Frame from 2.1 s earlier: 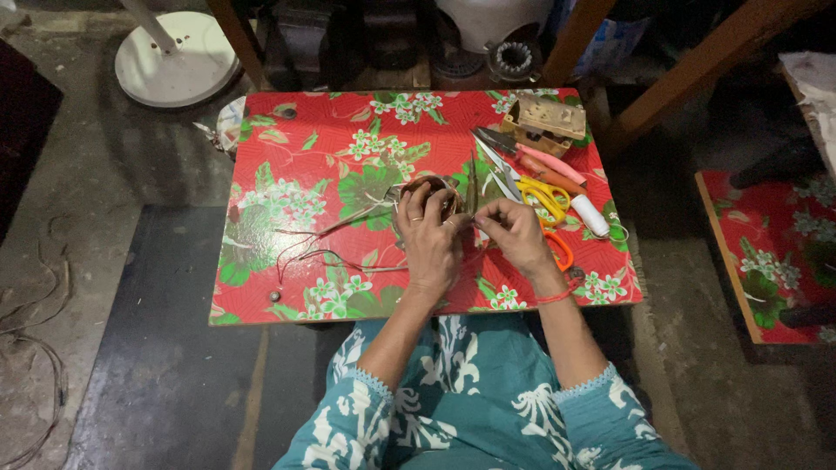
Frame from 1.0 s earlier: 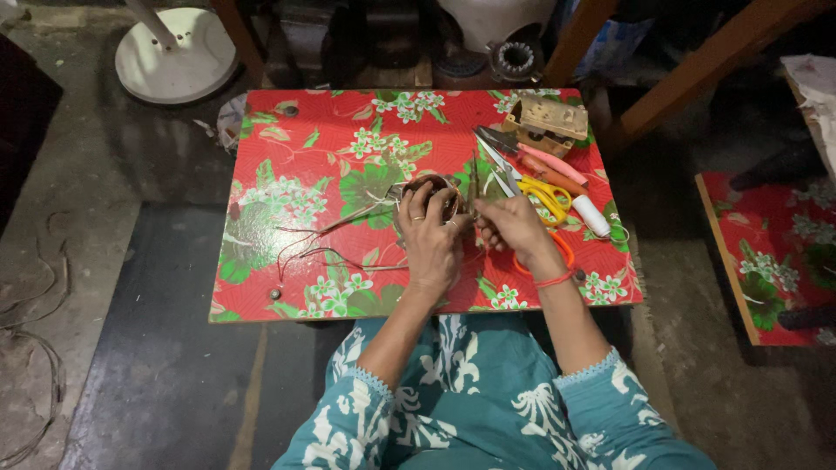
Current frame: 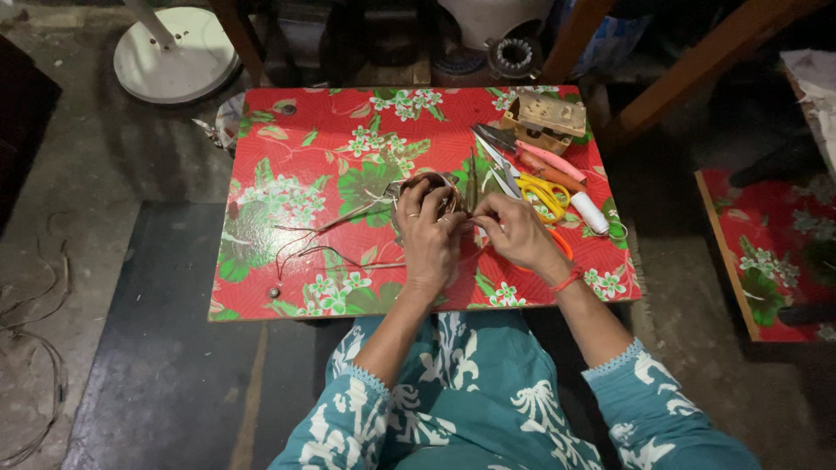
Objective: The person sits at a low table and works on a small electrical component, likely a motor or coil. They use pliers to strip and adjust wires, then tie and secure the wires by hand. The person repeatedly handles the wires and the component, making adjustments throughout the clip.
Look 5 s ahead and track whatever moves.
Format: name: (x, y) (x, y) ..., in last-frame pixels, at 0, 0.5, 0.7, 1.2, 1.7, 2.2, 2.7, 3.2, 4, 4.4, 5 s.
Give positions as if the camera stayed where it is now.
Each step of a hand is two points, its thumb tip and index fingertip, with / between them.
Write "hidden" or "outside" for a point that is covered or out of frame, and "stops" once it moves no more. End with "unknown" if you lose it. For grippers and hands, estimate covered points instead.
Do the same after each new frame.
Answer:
copper-wound motor stator with lead wires: (428, 198) (430, 199) (429, 199) (429, 199) (431, 197) (429, 197) (431, 203) (431, 197) (432, 205) (431, 192) (427, 174)
left hand: (466, 225)/(464, 218) (469, 234)/(462, 223) (469, 229)/(461, 221) (465, 230)/(462, 222) (467, 227)/(464, 212) (467, 227)/(466, 214) (455, 224)/(462, 213) (461, 231)/(464, 216) (415, 195)/(389, 188) (394, 165)/(397, 150) (429, 163)/(409, 136)
right hand: (480, 218)/(483, 214) (476, 221)/(480, 218) (475, 223)/(476, 221) (469, 217)/(479, 231) (472, 216)/(476, 226) (473, 227)/(478, 221) (477, 227)/(479, 222) (484, 212)/(481, 197) (452, 184)/(447, 162) (447, 166)/(445, 148) (425, 171)/(425, 132)

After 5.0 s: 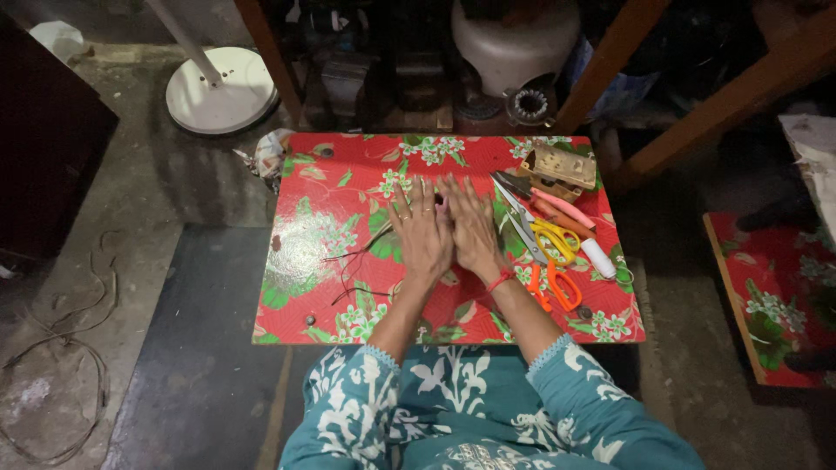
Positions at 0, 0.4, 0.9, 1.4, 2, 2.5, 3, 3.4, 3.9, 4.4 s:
left hand: (443, 206)/(427, 181) (442, 210)/(427, 186) (443, 209)/(427, 183) (441, 208)/(431, 185) (440, 207)/(431, 183) (471, 259)/(460, 242) (477, 242)/(469, 232) stops
right hand: (440, 212)/(441, 178) (439, 214)/(441, 180) (438, 214)/(441, 179) (442, 217)/(441, 180) (446, 211)/(443, 180) (484, 231)/(484, 236) (480, 230)/(482, 238) (481, 231)/(480, 237) (483, 231)/(485, 235) (485, 229)/(488, 235)

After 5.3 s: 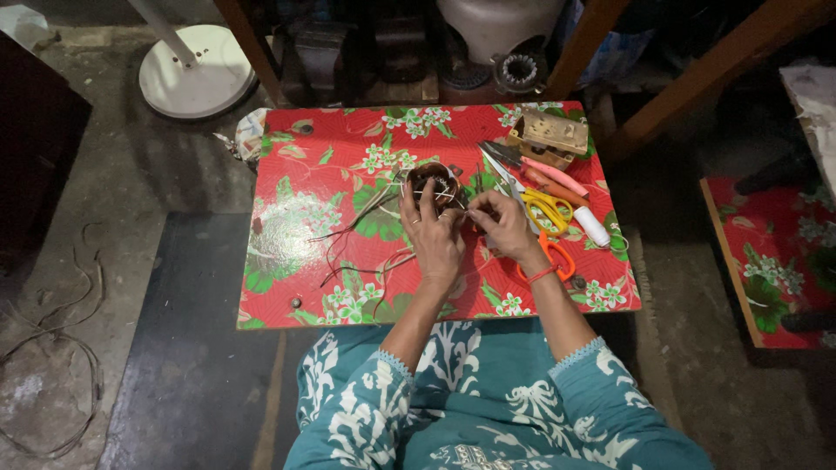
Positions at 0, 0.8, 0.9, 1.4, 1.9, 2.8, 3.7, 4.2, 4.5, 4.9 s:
left hand: (459, 218)/(459, 216) (455, 223)/(458, 219) (457, 222)/(458, 219) (460, 232)/(459, 221) (455, 240)/(454, 219) (460, 236)/(458, 217) stops

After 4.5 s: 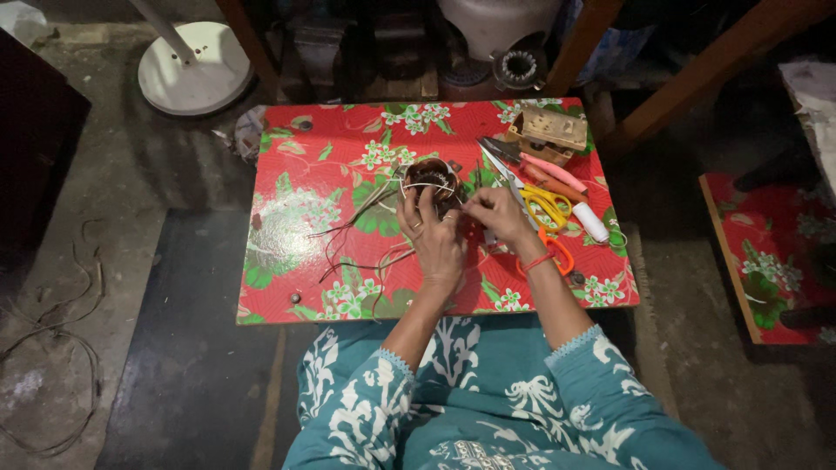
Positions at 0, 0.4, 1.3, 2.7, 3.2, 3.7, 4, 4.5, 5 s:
right hand: (469, 208)/(470, 212) (466, 205)/(469, 212) (468, 206)/(474, 209) (469, 203)/(469, 209) (473, 207)/(472, 213) (470, 205)/(472, 210) (475, 202)/(469, 210) (475, 223)/(468, 220) (483, 229)/(475, 224)

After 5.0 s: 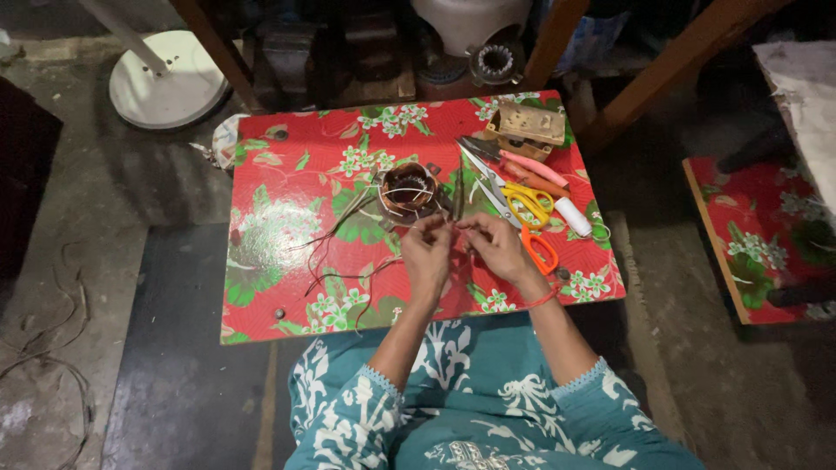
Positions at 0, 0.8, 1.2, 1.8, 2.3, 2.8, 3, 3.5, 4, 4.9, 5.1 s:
flat grey metal blade: hidden (499, 208) (475, 231) (457, 226) (458, 223) (484, 220) (463, 210) (455, 215) (445, 213) (476, 250) (455, 237)
right hand: (466, 232)/(458, 228) (514, 218)/(518, 208) (483, 231)/(489, 222) (456, 244)/(472, 238) (452, 242)/(477, 235) (496, 226)/(506, 221) (470, 219)/(478, 210) (465, 215)/(458, 209) (459, 212)/(453, 202) (472, 235)/(461, 206) (482, 236)/(464, 200)

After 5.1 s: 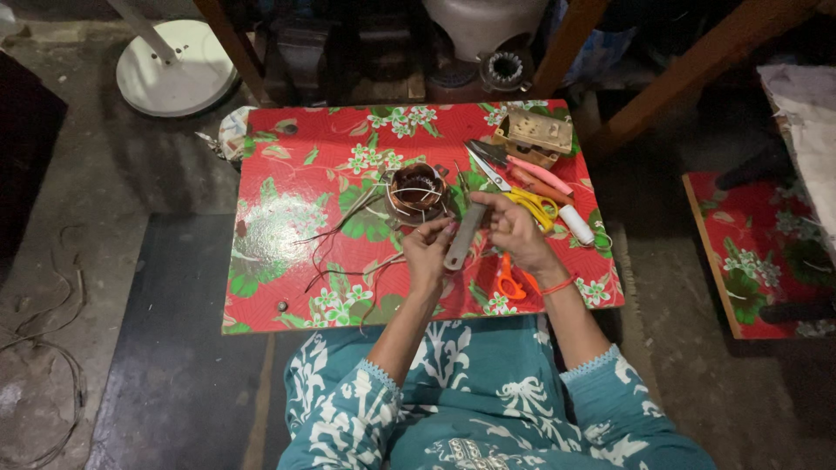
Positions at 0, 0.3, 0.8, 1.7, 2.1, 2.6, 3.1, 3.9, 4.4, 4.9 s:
flat grey metal blade: (465, 235) (511, 179) (465, 185) (451, 189) (451, 191) (450, 193) (461, 186) (482, 231) (471, 246) (467, 265)
right hand: (492, 235)/(475, 199) (487, 198)/(474, 205) (455, 211)/(454, 203) (454, 212)/(448, 201) (453, 212)/(447, 202) (453, 215)/(446, 205) (459, 211)/(459, 205) (492, 220)/(487, 209) (488, 224)/(472, 218) (457, 233)/(459, 219)

